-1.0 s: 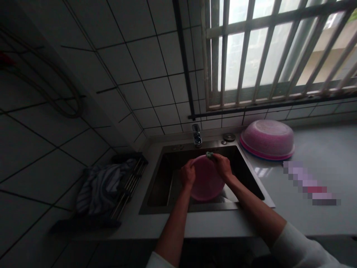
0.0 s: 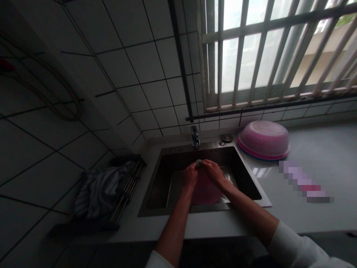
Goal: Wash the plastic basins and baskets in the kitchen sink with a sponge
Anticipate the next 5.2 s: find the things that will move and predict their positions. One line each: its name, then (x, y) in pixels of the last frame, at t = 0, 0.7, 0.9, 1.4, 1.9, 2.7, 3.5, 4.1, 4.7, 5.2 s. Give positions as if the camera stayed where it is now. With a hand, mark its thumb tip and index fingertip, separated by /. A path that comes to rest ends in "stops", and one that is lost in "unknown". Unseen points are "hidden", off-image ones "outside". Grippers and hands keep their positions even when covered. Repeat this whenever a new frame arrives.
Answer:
small pink plastic basin: (206, 187) (202, 175) (205, 184) (206, 180) (204, 181) (205, 186) (202, 176) (201, 176) (204, 176) (205, 185)
green sponge: (199, 162) (209, 156) (199, 161) (206, 158) (202, 158) (197, 162) (208, 157) (207, 157) (210, 156) (198, 161)
left hand: (195, 167)/(199, 164) (187, 166)/(189, 161) (194, 166)/(198, 163) (192, 166)/(194, 162) (190, 166)/(193, 163) (194, 166)/(197, 163) (186, 166)/(189, 162) (187, 166)/(190, 161) (186, 167)/(188, 161) (193, 166)/(196, 164)
right hand: (205, 165)/(199, 164) (211, 159)/(207, 156) (206, 164)/(200, 160) (210, 161)/(206, 159) (207, 162)/(202, 160) (204, 164)/(198, 162) (210, 160)/(207, 156) (210, 161)/(205, 157) (214, 159)/(210, 156) (205, 163)/(199, 162)

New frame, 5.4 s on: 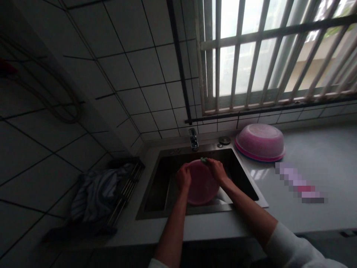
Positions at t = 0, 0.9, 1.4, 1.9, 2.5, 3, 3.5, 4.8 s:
green sponge: (204, 160) (204, 160) (199, 160) (198, 164) (196, 163) (203, 160) (200, 162) (206, 163)
right hand: (207, 164)/(202, 162) (207, 163)/(203, 161) (206, 163)/(200, 160) (204, 166)/(198, 165) (202, 167)/(196, 165) (204, 160)/(206, 156) (206, 167)/(200, 157) (207, 165)/(203, 163)

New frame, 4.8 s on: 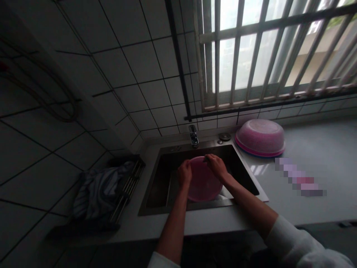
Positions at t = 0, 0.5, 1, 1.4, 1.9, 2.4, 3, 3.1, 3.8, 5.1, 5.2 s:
small pink plastic basin: (204, 179) (203, 173) (205, 184) (202, 176) (202, 171) (205, 184) (205, 184) (205, 181) (202, 170) (205, 179) (205, 181)
green sponge: (206, 159) (212, 155) (199, 162) (209, 158) (214, 156) (201, 161) (200, 162) (205, 159) (213, 155) (205, 159) (202, 160)
left hand: (191, 163)/(193, 162) (185, 165)/(186, 159) (195, 165)/(199, 165) (187, 164)/(190, 160) (186, 163)/(186, 159) (196, 164)/(199, 164) (196, 164)/(198, 164) (191, 163)/(193, 163) (184, 161)/(186, 159) (193, 163)/(196, 161) (196, 163)/(200, 162)
right hand: (208, 161)/(204, 159) (214, 156)/(210, 154) (203, 165)/(197, 162) (210, 159)/(206, 155) (214, 157)/(212, 153) (205, 164)/(198, 162) (205, 164)/(198, 160) (207, 161)/(202, 158) (214, 156)/(211, 152) (207, 161)/(202, 157) (205, 163)/(199, 158)

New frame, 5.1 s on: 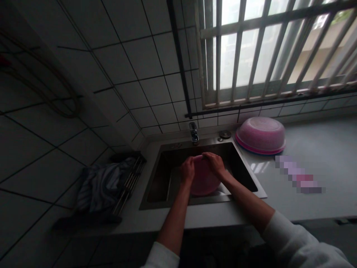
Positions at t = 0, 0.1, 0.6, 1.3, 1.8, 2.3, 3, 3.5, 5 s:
green sponge: (204, 156) (201, 157) (210, 155) (199, 160) (205, 157) (207, 155) (199, 160) (198, 161) (203, 159)
left hand: (192, 160)/(195, 159) (195, 160)/(199, 159) (190, 162)/(188, 154) (195, 163)/(198, 162) (192, 162)/(195, 159) (189, 162)/(191, 159) (194, 163)/(197, 161) (194, 163)/(197, 162) (191, 164)/(195, 160)
right hand: (206, 158)/(201, 154) (204, 160)/(198, 156) (211, 156)/(206, 153) (202, 163)/(196, 160) (206, 159)/(200, 155) (207, 158)/(203, 153) (203, 162)/(197, 157) (202, 163)/(196, 160) (205, 160)/(200, 156)

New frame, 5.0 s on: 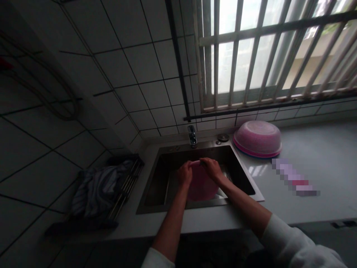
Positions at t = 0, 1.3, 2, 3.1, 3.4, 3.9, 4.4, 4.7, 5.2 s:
small pink plastic basin: (202, 182) (200, 179) (202, 173) (199, 169) (202, 182) (204, 178) (202, 177) (201, 177) (202, 180)
green sponge: (202, 162) (205, 161) (212, 157) (212, 157) (199, 161) (206, 159) (206, 157) (204, 158) (200, 161)
left hand: (190, 167)/(194, 163) (187, 165)/(190, 162) (185, 165)/(185, 159) (182, 164)/(184, 158) (190, 167)/(196, 162) (190, 167)/(191, 158) (189, 167)/(193, 160) (188, 167)/(193, 159) (190, 168)/(196, 161)
right hand: (204, 163)/(199, 159) (206, 161)/(202, 156) (212, 158)/(209, 153) (211, 157)/(208, 152) (203, 163)/(197, 159) (207, 161)/(202, 157) (207, 161)/(202, 156) (207, 161)/(201, 156) (204, 163)/(198, 158)

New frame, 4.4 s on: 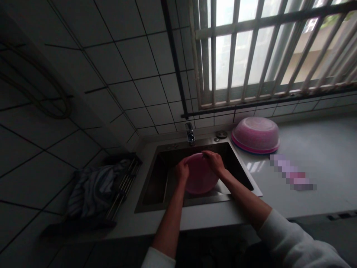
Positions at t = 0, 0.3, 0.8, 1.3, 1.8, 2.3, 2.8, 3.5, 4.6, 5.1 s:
green sponge: (205, 155) (202, 156) (198, 158) (207, 155) (208, 155) (207, 156) (204, 158) stops
left hand: (187, 165)/(191, 158) (187, 164)/(191, 157) (188, 165)/(194, 158) (188, 162)/(186, 153) (181, 161)/(182, 159) (185, 161)/(187, 158) (189, 162)/(192, 160) (190, 162)/(193, 160) (193, 161)/(195, 160) (190, 161)/(192, 159)

